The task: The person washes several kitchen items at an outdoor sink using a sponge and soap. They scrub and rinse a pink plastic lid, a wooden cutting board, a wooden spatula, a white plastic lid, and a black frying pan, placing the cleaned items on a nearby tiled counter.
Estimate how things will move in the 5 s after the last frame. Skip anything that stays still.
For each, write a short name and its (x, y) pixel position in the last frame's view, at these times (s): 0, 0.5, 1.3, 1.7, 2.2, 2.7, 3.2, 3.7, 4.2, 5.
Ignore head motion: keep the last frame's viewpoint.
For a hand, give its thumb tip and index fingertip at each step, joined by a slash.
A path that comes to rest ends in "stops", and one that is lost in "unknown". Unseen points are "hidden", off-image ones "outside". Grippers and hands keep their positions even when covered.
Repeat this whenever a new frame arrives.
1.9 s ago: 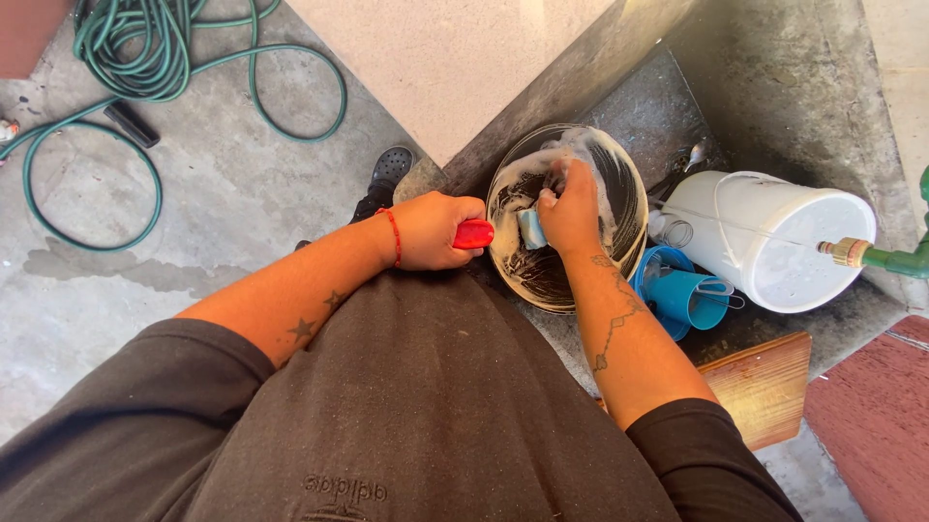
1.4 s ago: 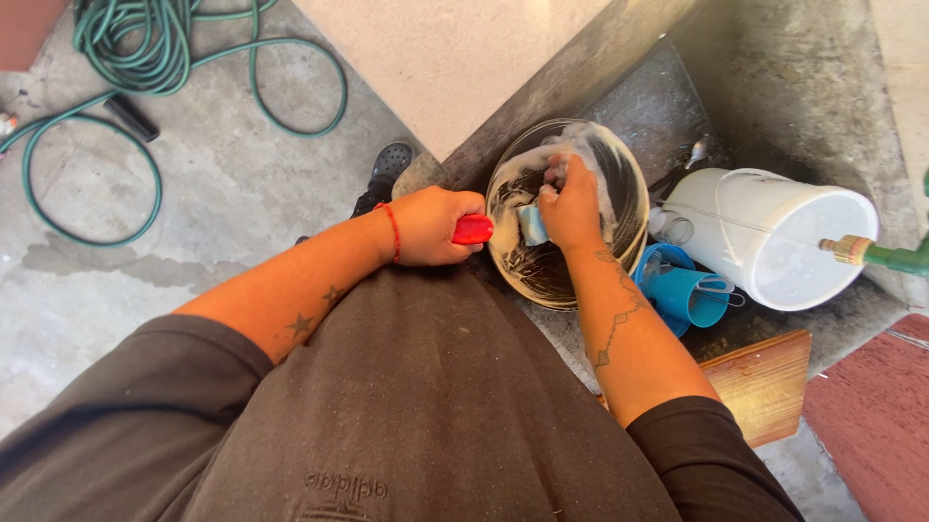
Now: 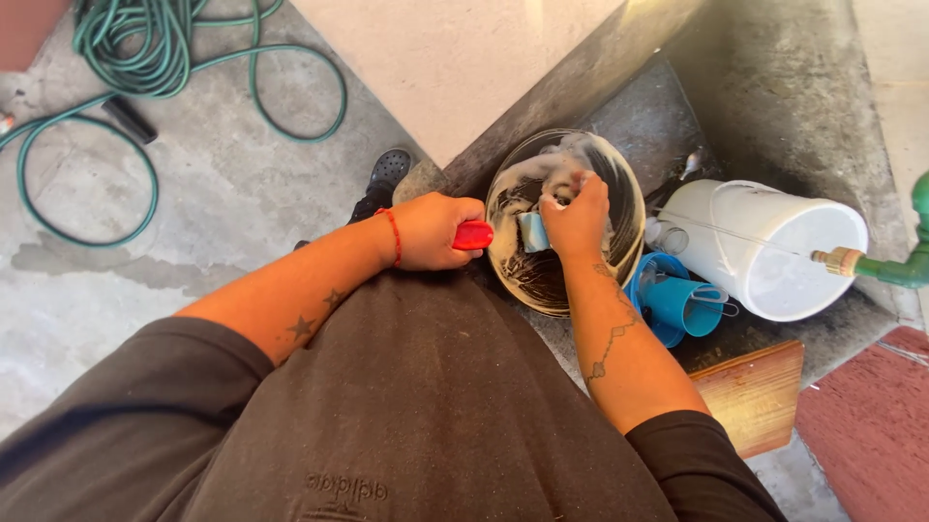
blue sponge: (533, 231) (532, 232) (533, 233) (533, 234) (534, 236) (543, 256) (518, 258) (510, 242) (533, 265) (510, 245)
right hand: (547, 205)/(576, 184) (549, 200)/(574, 175) (549, 201)/(576, 173) (549, 201)/(579, 172) (548, 204)/(578, 176) (556, 269)/(551, 243) (527, 267)/(528, 254) (523, 249)/(525, 236) (545, 272)/(549, 255) (520, 250)/(516, 234)

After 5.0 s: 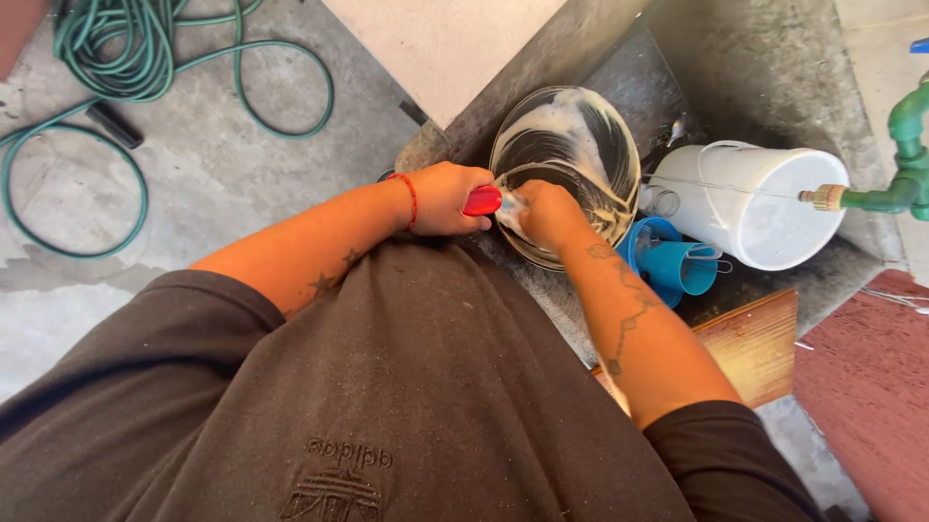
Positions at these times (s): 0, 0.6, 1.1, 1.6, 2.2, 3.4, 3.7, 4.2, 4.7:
blue sponge: (511, 210) (538, 235) (553, 240) (532, 237) (529, 239) (533, 235) (553, 224) (552, 237) (530, 231)
right hand: (521, 214)/(516, 200) (555, 232)/(547, 222) (566, 245)/(559, 234) (535, 251)/(528, 228) (530, 252)/(512, 217) (539, 256)/(515, 207) (560, 236)/(559, 216) (567, 234)/(555, 224) (542, 232)/(538, 220)

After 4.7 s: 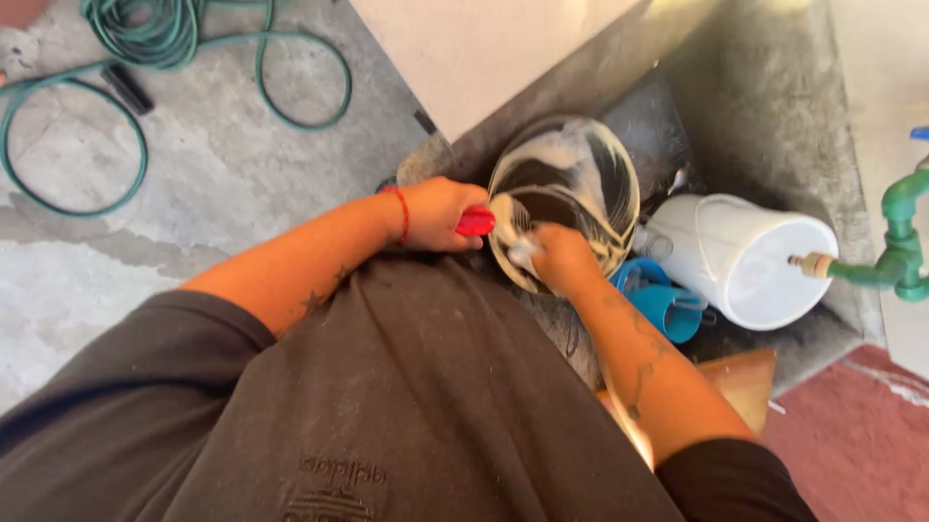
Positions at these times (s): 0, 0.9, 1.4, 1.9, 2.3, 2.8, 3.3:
blue sponge: (523, 252) (569, 218) (560, 217) (568, 202) (507, 192) (567, 217) (504, 197)
right hand: (534, 255)/(532, 242) (582, 220)/(585, 220) (570, 221)/(572, 213) (579, 207)/(585, 205) (522, 196)/(516, 188) (576, 218)/(582, 223) (517, 200)/(514, 188)

